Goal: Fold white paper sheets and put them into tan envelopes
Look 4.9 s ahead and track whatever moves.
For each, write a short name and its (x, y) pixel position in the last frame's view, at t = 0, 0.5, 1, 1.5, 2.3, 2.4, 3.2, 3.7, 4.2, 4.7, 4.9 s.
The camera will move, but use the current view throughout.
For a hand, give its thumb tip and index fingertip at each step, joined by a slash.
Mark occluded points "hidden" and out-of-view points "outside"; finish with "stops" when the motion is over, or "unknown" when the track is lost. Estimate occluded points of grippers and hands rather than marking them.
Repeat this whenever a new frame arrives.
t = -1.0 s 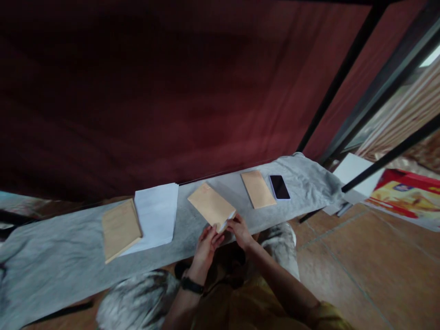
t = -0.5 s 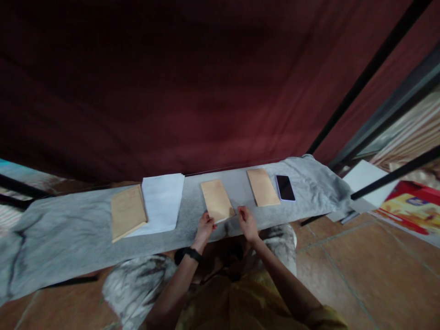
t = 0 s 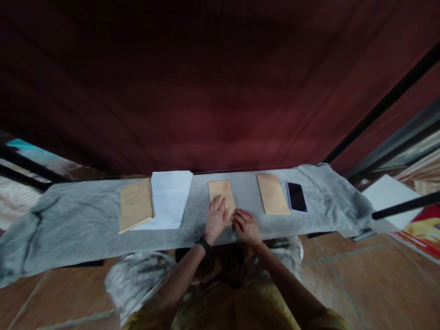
left hand: (225, 211)/(224, 200) (232, 197)/(233, 186) (233, 211)/(236, 201) (228, 232)/(233, 223) (219, 232)/(227, 226) (220, 232)/(227, 226) (220, 231)/(226, 226) (222, 231)/(226, 227) (222, 229)/(224, 224) (217, 230)/(218, 229) (216, 227)/(218, 228)
right hand: (237, 223)/(232, 216) (235, 224)/(230, 217) (237, 224)/(232, 218) (239, 224)/(234, 218) (230, 199)/(228, 191) (230, 196)/(228, 189) (229, 212)/(227, 201) (234, 229)/(228, 224) (232, 233)/(226, 224) (234, 228)/(231, 226) (234, 225)/(232, 225)

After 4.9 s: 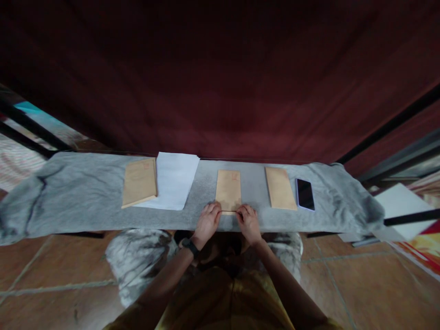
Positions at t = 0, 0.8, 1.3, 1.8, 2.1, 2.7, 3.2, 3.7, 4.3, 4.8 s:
tan envelope: (228, 191) (228, 190) (228, 190) (229, 190) (229, 188) (229, 188) (229, 192) (229, 191) (237, 188) (229, 193)
left hand: (220, 213)/(221, 214) (229, 219)/(231, 208) (237, 205)/(238, 194) (243, 184)/(240, 176) (232, 207)/(235, 196) (222, 224)/(228, 209) (220, 219)/(216, 206) (220, 206)/(220, 200) (233, 209)/(227, 199) (218, 210)/(220, 200)
right hand: (238, 213)/(236, 213) (229, 225)/(225, 213) (232, 225)/(228, 214) (232, 224)/(228, 211) (231, 224)/(228, 212) (226, 223)/(225, 210) (236, 222)/(234, 211) (236, 222)/(233, 209) (240, 208)/(234, 214) (240, 221)/(236, 211)

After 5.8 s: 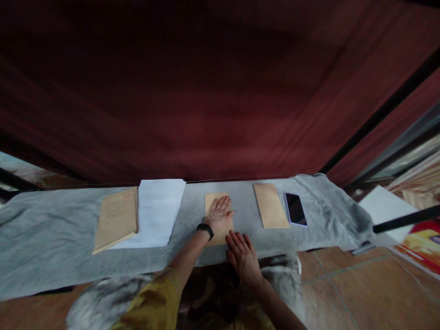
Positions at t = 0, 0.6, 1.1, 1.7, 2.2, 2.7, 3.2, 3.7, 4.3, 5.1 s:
left hand: (232, 212)/(231, 201) (235, 237)/(235, 221) (227, 264)/(229, 242) (223, 267)/(223, 247) (223, 268)/(226, 245) (223, 267)/(225, 246) (220, 265)/(221, 246) (228, 239)/(228, 224) (232, 214)/(231, 203) (220, 266)/(224, 245)
right hand: (231, 251)/(226, 237) (231, 252)/(228, 241) (237, 256)/(231, 243) (214, 227)/(214, 215) (218, 205)/(223, 197) (223, 228)/(225, 214) (235, 241)/(233, 229) (236, 243)/(231, 233) (235, 243)/(231, 232) (234, 246)/(230, 233)

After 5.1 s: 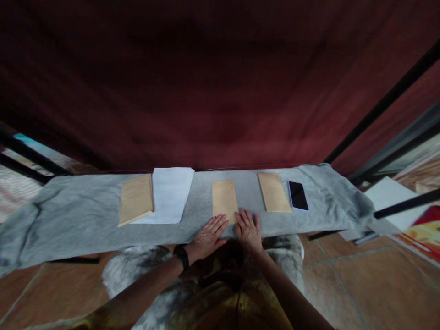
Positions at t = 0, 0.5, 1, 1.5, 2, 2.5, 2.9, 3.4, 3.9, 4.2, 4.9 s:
left hand: (225, 241)/(229, 224) (221, 242)/(225, 224) (221, 241)/(224, 224) (220, 242)/(224, 223) (223, 233)/(226, 219) (233, 198)/(233, 187) (234, 196)/(234, 187) (233, 211)/(236, 201) (229, 236)/(230, 220) (223, 231)/(229, 219) (222, 219)/(226, 213)
right hand: (238, 225)/(235, 214) (235, 232)/(234, 219) (227, 201)/(230, 192) (225, 199)/(230, 190) (233, 234)/(231, 219) (234, 234)/(231, 219) (234, 234)/(231, 219) (234, 234)/(232, 220) (236, 230)/(235, 216) (237, 221)/(234, 211) (234, 214)/(231, 211)

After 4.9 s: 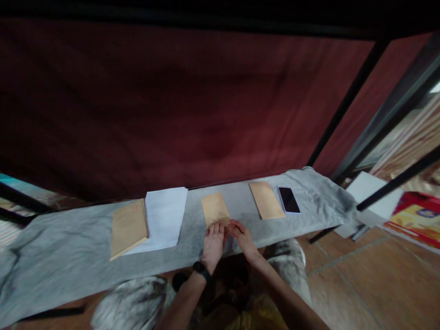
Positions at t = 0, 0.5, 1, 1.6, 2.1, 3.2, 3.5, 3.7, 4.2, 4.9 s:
tan envelope: (216, 212) (216, 212) (211, 202) (225, 216) stops
left hand: (220, 233)/(223, 227) (224, 234)/(228, 228) (206, 217)/(207, 219) (230, 241)/(232, 242) (230, 247)/(232, 231) (236, 225)/(235, 212) (232, 243)/(233, 228) (229, 254)/(229, 235) (226, 258)/(228, 238) (225, 257)/(229, 239)
right hand: (231, 226)/(228, 223) (240, 233)/(236, 230) (239, 230)/(235, 230) (240, 232)/(239, 224) (239, 246)/(233, 233) (235, 248)/(232, 235) (236, 248)/(232, 234) (237, 248)/(232, 234) (242, 247)/(239, 233) (225, 211)/(228, 202)

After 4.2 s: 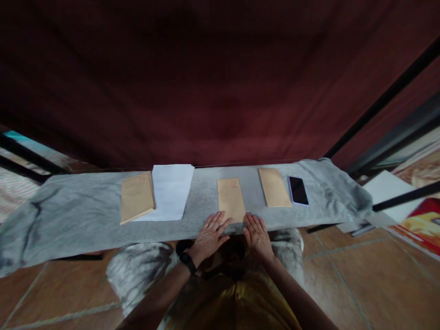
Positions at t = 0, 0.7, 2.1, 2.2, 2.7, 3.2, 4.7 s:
tan envelope: (231, 200) (231, 200) (231, 199) (232, 198) (250, 195) (237, 201) (234, 200)
left hand: (228, 238)/(231, 221) (227, 237)/(232, 221) (225, 214)/(221, 207) (228, 213)/(225, 206) (241, 213)/(236, 208) (233, 216)/(231, 210) (234, 223)/(239, 212)
right hand: (245, 230)/(243, 217) (230, 194)/(234, 185) (234, 226)/(234, 213) (238, 222)/(237, 209) (250, 211)/(246, 214) (245, 219)/(242, 223) (238, 227)/(236, 213)

